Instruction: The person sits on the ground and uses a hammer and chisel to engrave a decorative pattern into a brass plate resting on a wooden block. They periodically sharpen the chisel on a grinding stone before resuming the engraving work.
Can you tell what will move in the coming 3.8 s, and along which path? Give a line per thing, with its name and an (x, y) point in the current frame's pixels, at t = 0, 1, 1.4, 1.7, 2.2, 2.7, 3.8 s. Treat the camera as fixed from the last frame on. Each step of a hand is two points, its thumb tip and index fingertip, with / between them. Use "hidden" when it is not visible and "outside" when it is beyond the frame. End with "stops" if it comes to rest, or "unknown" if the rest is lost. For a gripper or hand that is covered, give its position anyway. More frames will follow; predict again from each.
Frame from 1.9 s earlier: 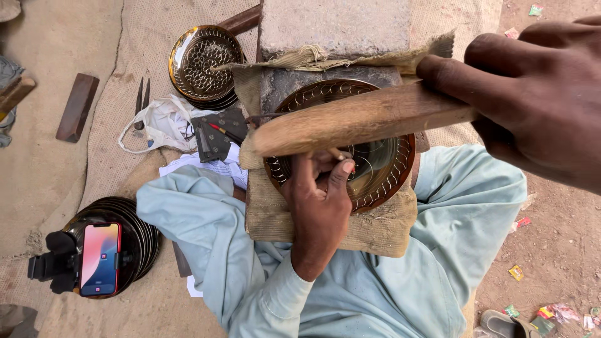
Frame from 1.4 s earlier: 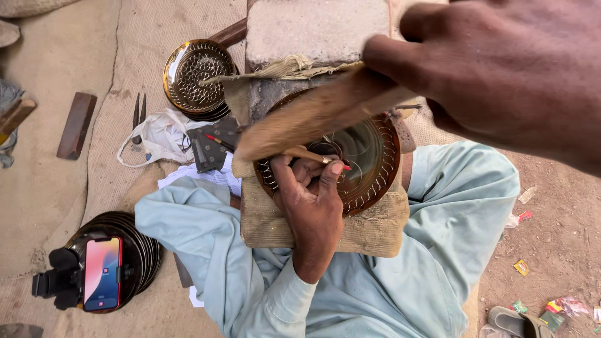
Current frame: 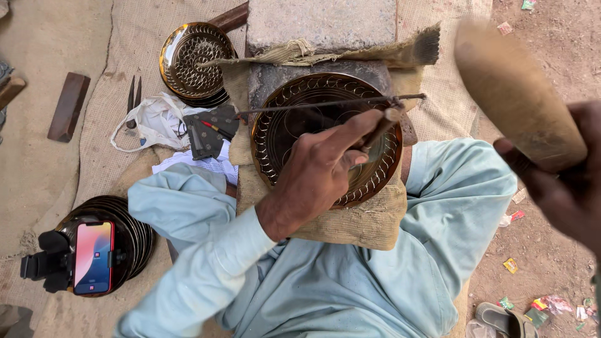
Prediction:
wooden mallet stick: (521, 101) (472, 221) (477, 172) (475, 164) (470, 150) (413, 99) (381, 101)
red-tipped chisel: (377, 134) (413, 203) (250, 154) (255, 107) (357, 150) (333, 149) (321, 156)
left hand: (358, 150)/(382, 108) (372, 168)/(424, 191) (260, 174)/(237, 132) (267, 130)/(248, 90) (334, 164)/(367, 123) (333, 163)/(332, 120) (331, 163)/(310, 133)
right hand: (507, 158)/(529, 127) (465, 214)/(487, 214) (441, 197)/(463, 197) (441, 202)/(467, 195) (466, 180)/(490, 159) (479, 104)/(467, 59) (454, 84)/(433, 58)

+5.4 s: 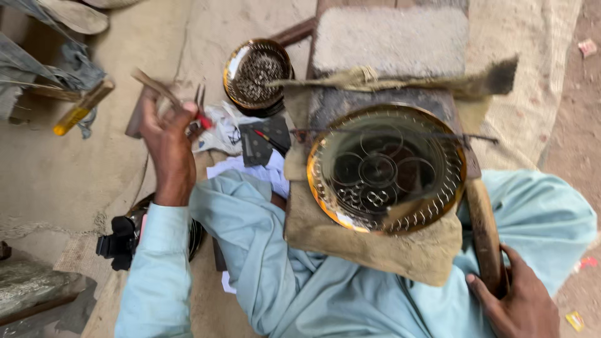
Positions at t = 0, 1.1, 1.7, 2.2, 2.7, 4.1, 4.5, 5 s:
wooden mallet stick: (487, 244) (487, 242) (517, 237) stops
red-tipped chisel: (175, 100) hidden hidden hidden hidden (447, 270) (491, 280) (480, 271)
large engraved brass plate: (386, 169) (386, 169) (386, 169) (429, 144) (421, 76) (419, 104) stops
flat grey sharpening stone: (219, 255) (217, 252) hidden hidden hidden (480, 214) (479, 214) (474, 212)
left hand: (197, 111)/(180, 94) (239, 261)/(224, 253) (234, 235)/(218, 225) unknown
right hand: (472, 278)/(506, 247) (476, 266)/(500, 233) (487, 214)/(506, 190) (499, 137)/(501, 95) (496, 53)/(490, 26) (442, 280)/(478, 258) (486, 288)/(493, 259) (475, 275)/(482, 255)

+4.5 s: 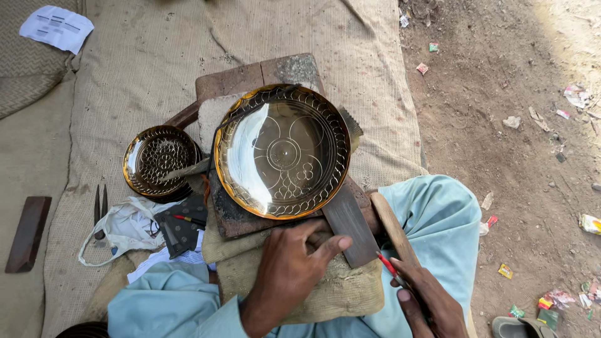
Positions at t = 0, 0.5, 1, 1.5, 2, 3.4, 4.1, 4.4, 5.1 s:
red-tipped chisel: (399, 278) (388, 274) (387, 276) (391, 279) (388, 283) (369, 255) (364, 253) (366, 249) (371, 250)
left hand: (347, 242)/(330, 248) (348, 228)/(340, 238) (347, 224)/(338, 242) (348, 225)/(339, 245) (347, 223)/(337, 242) (341, 227)/(328, 248) (339, 230)/(331, 247) (340, 229)/(335, 242) (344, 228)/(328, 243)
right hand: (399, 288)/(394, 259) (386, 279)/(385, 259) (385, 281)/(384, 261) (385, 284)/(387, 263) (389, 291)/(386, 271) (380, 272)/(376, 253) (376, 273)/(370, 252) (379, 273)/(371, 253) (375, 261)/(370, 244)

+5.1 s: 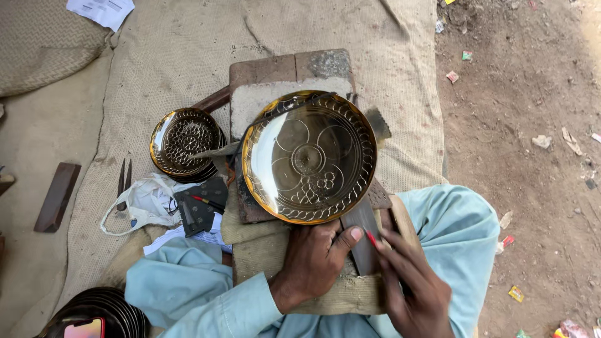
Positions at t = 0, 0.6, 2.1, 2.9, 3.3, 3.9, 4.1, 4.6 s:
red-tipped chisel: (383, 256) (383, 267) (369, 256) (374, 259) (378, 260) (369, 233) (372, 248) (378, 257)
flat grey sharpening stone: (363, 237) (360, 236) (357, 232) (357, 231) (360, 229) stops
left hand: (358, 231)/(340, 245) (356, 226)/(338, 243) (353, 220)/(343, 201) (353, 219)/(341, 213) (354, 221)/(346, 216) (354, 218)/(341, 226) (354, 220)/(342, 225) (355, 219)/(336, 234)
right hand: (386, 267)/(382, 250) (386, 267)/(382, 249) (368, 253)/(366, 242) (369, 244)/(366, 238) (372, 245)/(366, 235) (375, 243)/(371, 228) (372, 246)/(371, 234) (373, 255)/(374, 246)

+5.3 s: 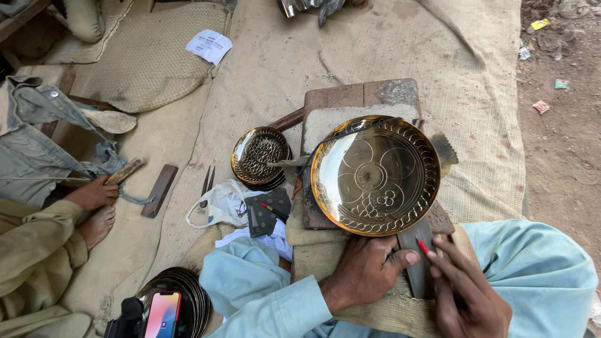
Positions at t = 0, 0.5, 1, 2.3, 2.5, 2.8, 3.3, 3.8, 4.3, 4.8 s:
red-tipped chisel: (435, 262) (435, 265) (434, 265) (438, 261) (452, 306) (439, 266) (435, 277) (440, 293) (450, 313) (456, 315)
left hand: (417, 255)/(391, 262) (418, 256)/(392, 259) (416, 253)/(395, 258) (420, 257)/(406, 259) (418, 257)/(399, 263) (418, 256)/(406, 252) (411, 250)/(393, 259) (411, 254)/(398, 259) (414, 260)/(396, 261) (416, 263)/(394, 268)
right hand: (445, 288)/(443, 269) (449, 288)/(447, 269) (444, 284)/(440, 268) (451, 283)/(446, 264) (444, 296)/(434, 281) (448, 281)/(444, 263) (443, 281)/(441, 264) (438, 289)/(434, 275) (437, 318)/(428, 294) (454, 314)/(451, 292)

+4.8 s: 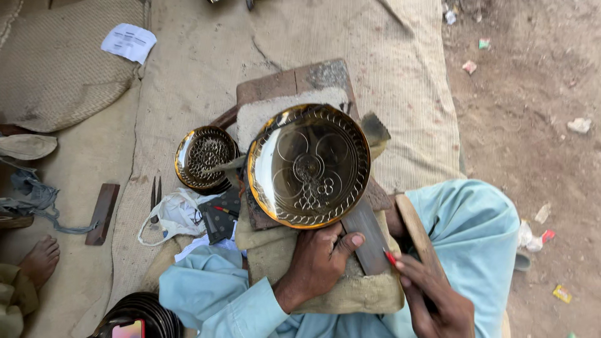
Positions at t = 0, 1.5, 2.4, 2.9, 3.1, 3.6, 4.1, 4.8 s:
red-tipped chisel: (404, 274) (392, 243) (390, 248) (397, 258) (398, 263) (422, 298) (409, 293) (395, 287)
right hand: (403, 273)/(397, 255) (397, 257)/(390, 240) (397, 267)/(390, 250) (396, 264)/(391, 247) (396, 267)/(389, 247) (431, 300)/(426, 293) (409, 296)/(411, 283) (392, 278)/(392, 264)

